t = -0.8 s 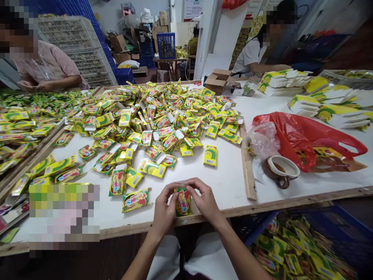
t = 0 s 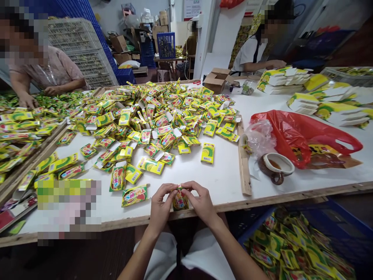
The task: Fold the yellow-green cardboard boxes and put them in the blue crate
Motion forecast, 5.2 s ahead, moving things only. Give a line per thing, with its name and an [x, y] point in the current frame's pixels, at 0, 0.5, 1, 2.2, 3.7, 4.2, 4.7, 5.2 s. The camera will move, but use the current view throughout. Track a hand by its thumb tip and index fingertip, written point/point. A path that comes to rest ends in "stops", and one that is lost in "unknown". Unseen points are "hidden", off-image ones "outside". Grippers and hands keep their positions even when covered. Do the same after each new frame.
yellow-green cardboard box: [135, 195] [145, 195] [175, 196] [180, 199] hidden hidden hidden hidden
yellow-green cardboard box: [151, 166] [151, 166] [151, 166] [151, 166] [171, 193] [177, 194] stops
left hand: [177, 191]/[180, 189] [153, 198]/[146, 182] [176, 195]/[168, 185] [177, 188]/[177, 185] [167, 193]/[163, 187] [177, 193]/[167, 182] [177, 194]/[170, 182] [174, 187]/[174, 182]
right hand: [182, 189]/[178, 187] [259, 201]/[256, 196] [186, 192]/[183, 184] [182, 183]/[180, 184] [182, 192]/[182, 183] [182, 190]/[185, 179] [182, 192]/[184, 181] [182, 184]/[179, 181]

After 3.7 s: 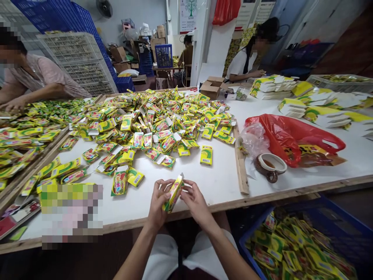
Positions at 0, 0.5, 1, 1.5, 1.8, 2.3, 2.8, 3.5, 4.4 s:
yellow-green cardboard box: [174, 194] [179, 195] [179, 196] [179, 197] [180, 198] [180, 198] hidden hidden hidden
yellow-green cardboard box: [135, 177] [135, 177] [135, 177] [135, 177] [135, 177] [135, 177] [143, 174] [179, 192] [175, 197]
left hand: [170, 192]/[166, 186] [179, 193]/[169, 182] [179, 194]/[173, 182] [177, 187]/[176, 182] [177, 186]/[179, 185] [178, 189]/[180, 188] [160, 190]/[159, 185] [174, 188]/[178, 188] [173, 189]/[172, 181]
right hand: [184, 191]/[184, 183] [184, 190]/[187, 179] [184, 191]/[185, 181] [184, 184]/[181, 181] [183, 184]/[180, 185] [181, 186]/[178, 187] [265, 205]/[262, 202] [183, 190]/[187, 181] [180, 184]/[178, 182]

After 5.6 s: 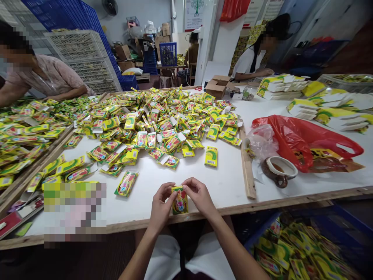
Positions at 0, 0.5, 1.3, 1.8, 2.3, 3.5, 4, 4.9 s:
yellow-green cardboard box: [126, 184] [126, 184] [176, 190] [182, 199] [180, 200] hidden hidden hidden
yellow-green cardboard box: [170, 161] [170, 161] [170, 161] [170, 161] [170, 161] [178, 184] [178, 199] [179, 201]
left hand: [177, 193]/[176, 186] [181, 191]/[180, 189] [180, 194]/[168, 179] [177, 188]/[176, 184] [179, 187]/[180, 187] [183, 186]/[174, 174] [174, 190]/[175, 186] [175, 193]/[178, 190]
right hand: [183, 186]/[182, 187] [181, 192]/[181, 190] [192, 196]/[193, 188] [186, 185]/[184, 184] [183, 184]/[181, 187] [192, 194]/[193, 187] [184, 188]/[181, 185] [183, 191]/[181, 190]

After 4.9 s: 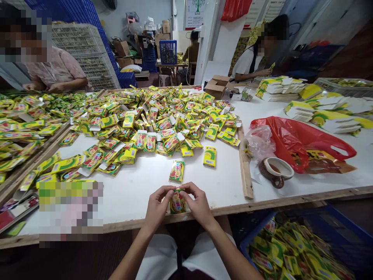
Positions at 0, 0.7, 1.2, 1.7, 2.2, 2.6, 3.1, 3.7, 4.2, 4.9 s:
yellow-green cardboard box: [177, 171] [181, 188] [182, 197] [179, 200] [180, 201] [181, 202] hidden hidden hidden hidden
yellow-green cardboard box: [129, 153] [129, 153] [129, 153] [129, 153] [129, 153] [129, 153] [129, 151] [188, 189] [186, 192] [186, 193]
left hand: [174, 192]/[176, 190] [181, 179]/[185, 181] [179, 192]/[176, 183] [177, 191]/[177, 186] [177, 188]/[178, 188] [177, 194]/[180, 190] [137, 157]/[133, 154] [179, 205]/[179, 205] [179, 197]/[173, 200] [181, 197]/[176, 199]
right hand: [182, 191]/[180, 190] [195, 193]/[194, 184] [188, 190]/[186, 185] [184, 189]/[180, 187] [184, 185]/[181, 187] [186, 190]/[183, 190] [270, 218]/[267, 214] [190, 191]/[188, 185] [189, 194]/[187, 189] [187, 196]/[186, 190]

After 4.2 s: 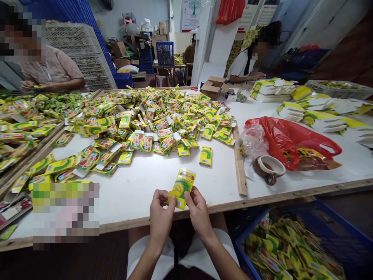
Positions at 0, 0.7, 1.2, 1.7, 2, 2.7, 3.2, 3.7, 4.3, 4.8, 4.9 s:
yellow-green cardboard box: [181, 189] [181, 190] [180, 189] [179, 194] [176, 196] [178, 196] [177, 196] [178, 197] [211, 197] hidden hidden
yellow-green cardboard box: [125, 157] [125, 157] [125, 157] [125, 157] [125, 157] [125, 157] [125, 157] [125, 157] [125, 157] [133, 159] [152, 174]
left hand: [174, 195]/[169, 198] [177, 195]/[172, 197] [181, 200]/[180, 188] [176, 198]/[174, 182] [174, 188]/[170, 179] [175, 183]/[175, 183] [177, 189]/[174, 180] [177, 191]/[174, 181] [164, 177]/[162, 170] [139, 162]/[132, 159] [149, 175]/[151, 173]
right hand: [185, 192]/[183, 187] [183, 194]/[182, 189] [184, 193]/[179, 185] [185, 193]/[183, 180] [181, 182]/[180, 175] [179, 179]/[179, 183] [180, 187]/[179, 182] [179, 188]/[178, 183] [217, 189]/[212, 185] unknown

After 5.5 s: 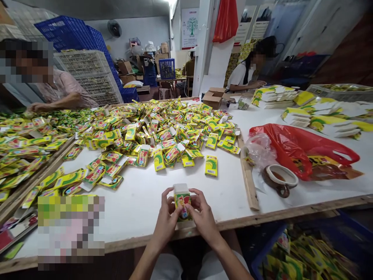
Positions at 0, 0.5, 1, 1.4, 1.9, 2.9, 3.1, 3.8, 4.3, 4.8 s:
yellow-green cardboard box: [183, 205] [183, 212] [184, 211] [185, 214] hidden hidden hidden hidden hidden hidden
yellow-green cardboard box: [159, 160] [159, 160] [159, 160] [159, 160] [158, 158] [185, 209] [183, 211] [184, 213] [185, 213] hidden
left hand: [182, 205]/[175, 191] [179, 199]/[179, 194] [180, 196]/[181, 197] [181, 202]/[182, 200] [167, 165]/[156, 159] [182, 212]/[178, 193] [181, 210]/[180, 199] [181, 199]/[182, 199] [180, 201]/[182, 200] [179, 203]/[181, 201]
right hand: [187, 204]/[189, 192] [188, 195]/[184, 192] [184, 193]/[183, 196] [183, 199]/[182, 201] [305, 232]/[303, 231] [191, 206]/[190, 193] [189, 203]/[185, 198] [186, 197]/[184, 198] [186, 199]/[183, 200] [269, 214]/[267, 209]

